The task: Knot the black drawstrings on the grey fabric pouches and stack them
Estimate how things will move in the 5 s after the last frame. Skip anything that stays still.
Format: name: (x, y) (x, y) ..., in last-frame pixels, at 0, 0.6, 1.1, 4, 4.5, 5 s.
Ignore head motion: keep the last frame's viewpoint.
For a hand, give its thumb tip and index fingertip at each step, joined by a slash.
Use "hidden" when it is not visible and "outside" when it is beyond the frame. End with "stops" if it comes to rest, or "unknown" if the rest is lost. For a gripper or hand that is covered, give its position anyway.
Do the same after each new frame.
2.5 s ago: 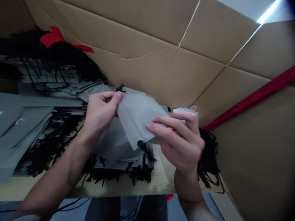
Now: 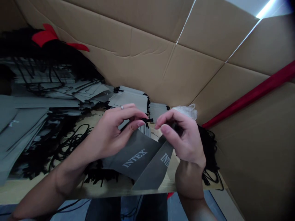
grey INTEX drawstring pouch: (130, 156) (137, 153) (137, 154) (120, 152) stops
grey INTEX drawstring pouch: (156, 165) (161, 166) hidden (158, 139) (178, 134) (183, 158)
grey INTEX drawstring pouch: (158, 110) (158, 110) (158, 110) (159, 113) (186, 110) (161, 151)
left hand: (144, 120)/(147, 123) (141, 115)/(146, 118) (143, 117)/(148, 120) (98, 88)/(103, 111) (142, 119)/(138, 109) (153, 118)/(150, 121)
right hand: (159, 126)/(161, 129) (148, 132)/(161, 122) (146, 130)/(167, 128) (146, 120)/(149, 117) (200, 112)/(195, 112) (188, 126)/(186, 128)

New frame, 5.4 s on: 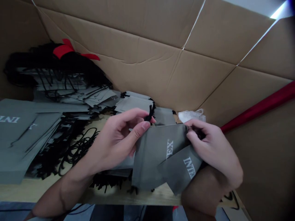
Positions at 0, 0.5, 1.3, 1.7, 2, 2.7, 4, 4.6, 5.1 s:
grey INTEX drawstring pouch: (183, 169) (155, 168) (156, 167) (157, 166) (160, 165) (154, 176) (154, 169) (156, 169) (154, 172)
grey INTEX drawstring pouch: (157, 153) (151, 156) (152, 157) (151, 155) (153, 156) (152, 162) (150, 160) (151, 160) (150, 163)
left hand: (153, 124)/(153, 121) (154, 135)/(157, 141) (152, 137)/(161, 137) (152, 138)/(162, 136) (151, 138)/(157, 137) (152, 141)/(154, 146) (150, 143)/(155, 144) (150, 142)/(156, 144) (155, 144)/(155, 144)
right hand: (189, 131)/(184, 134) (163, 134)/(162, 134) (164, 138)/(164, 135) (165, 135)/(162, 134) (164, 134)/(160, 134) (159, 143)/(158, 140) (162, 137)/(157, 140) (164, 139)/(160, 141) (160, 139)/(159, 142)

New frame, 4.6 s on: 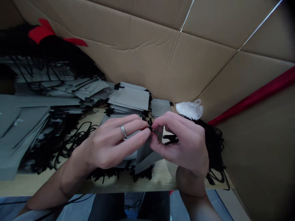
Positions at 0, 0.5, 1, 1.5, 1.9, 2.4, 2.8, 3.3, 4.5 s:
grey INTEX drawstring pouch: (148, 161) (146, 164) (140, 174) (144, 161) (146, 159) (142, 157) (150, 155) (158, 156) (161, 160)
grey INTEX drawstring pouch: (143, 152) (142, 155) (140, 161) (139, 158) (140, 157) (135, 158) (133, 162) (136, 159) (136, 157)
left hand: (142, 134)/(149, 135) (147, 135)/(147, 135) (147, 140)/(146, 142) (148, 132)/(149, 136) (145, 125)/(141, 140) (140, 123)/(133, 139) (139, 128)/(132, 143) (145, 122)/(143, 134) (142, 128)/(147, 128)
right hand: (158, 129)/(153, 132) (153, 130)/(152, 133) (149, 138)/(150, 132) (156, 125)/(155, 128) (148, 126)/(145, 128) (142, 126)/(140, 126) (154, 120)/(147, 125) (151, 122)/(152, 128) (154, 128)/(152, 125)

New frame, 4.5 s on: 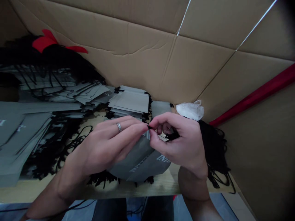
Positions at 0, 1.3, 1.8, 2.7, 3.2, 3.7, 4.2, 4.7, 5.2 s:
grey INTEX drawstring pouch: (160, 163) (145, 178) (147, 182) (148, 173) (147, 163) (145, 174) (150, 183) (164, 186) (161, 186)
grey INTEX drawstring pouch: (136, 161) (132, 168) (132, 168) (133, 165) (127, 168) (127, 172) (130, 167) (132, 176) (137, 171)
left hand: (141, 131)/(146, 131) (145, 137)/(143, 138) (145, 133)/(144, 134) (141, 136)/(144, 136) (141, 133)/(142, 136) (143, 136)/(141, 139) (138, 131)/(143, 135) (141, 139)/(145, 144) (134, 154)/(147, 153)
right hand: (153, 131)/(151, 128) (151, 136)/(151, 133) (150, 136)/(151, 133) (149, 132)/(150, 129) (150, 129)/(147, 133) (151, 136)/(151, 134) (148, 138)/(150, 134) (145, 152)/(152, 141) (149, 144)/(150, 140)

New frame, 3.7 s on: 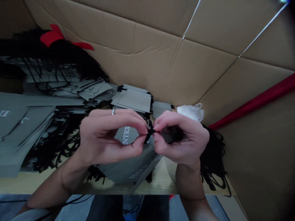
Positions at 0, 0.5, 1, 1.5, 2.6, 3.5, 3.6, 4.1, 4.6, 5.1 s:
grey INTEX drawstring pouch: (148, 170) (153, 179) (166, 182) (163, 182) (159, 188) (161, 190) (153, 182) (151, 166) (150, 167) (148, 169)
grey INTEX drawstring pouch: (131, 167) (134, 163) (136, 171) (141, 167) (140, 171) (133, 180) (132, 177) (132, 166) stops
left hand: (148, 134)/(146, 136) (142, 129)/(148, 132) (145, 137)/(149, 141) (138, 150)/(151, 150) (138, 138)/(149, 142) (146, 145)/(146, 146) (145, 144)/(148, 141) (145, 136)/(146, 136) (143, 139)/(150, 140) (152, 134)/(150, 130)
right hand: (154, 134)/(156, 132) (151, 136)/(154, 132) (149, 149)/(156, 139) (152, 142)/(154, 138) (150, 142)/(152, 139) (150, 144)/(154, 139) (151, 138)/(154, 134) (152, 133)/(152, 131) stops

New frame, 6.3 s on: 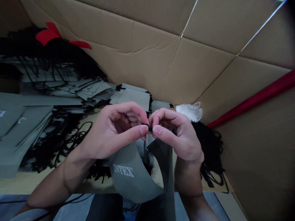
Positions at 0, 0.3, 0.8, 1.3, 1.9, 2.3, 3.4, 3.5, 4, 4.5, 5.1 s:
grey INTEX drawstring pouch: (166, 169) (169, 172) (163, 165) (167, 171) (163, 169) (158, 165) (154, 159) (156, 154) (157, 163) (148, 160) (146, 170)
grey INTEX drawstring pouch: (131, 172) (134, 173) (127, 171) (114, 174) (127, 168) (124, 172) (122, 182) (120, 184) (121, 195) (106, 194) (112, 198)
left hand: (156, 133)/(151, 128) (158, 135)/(150, 125) (157, 134)/(152, 127) (151, 127)/(150, 125) (153, 133)/(146, 139) (155, 137)/(140, 144) (150, 142)/(143, 152) (149, 138)/(139, 151) (152, 146)/(143, 159) (154, 129)/(135, 153) (148, 147)/(130, 161)
right hand: (147, 135)/(154, 130) (147, 137)/(152, 124) (146, 136)/(154, 128) (152, 134)/(152, 121) (142, 140)/(144, 117) (140, 145)/(145, 129) (143, 137)/(148, 132) (144, 135)/(149, 131) (156, 133)/(151, 134) (147, 129)/(148, 126) (156, 146)/(151, 142)

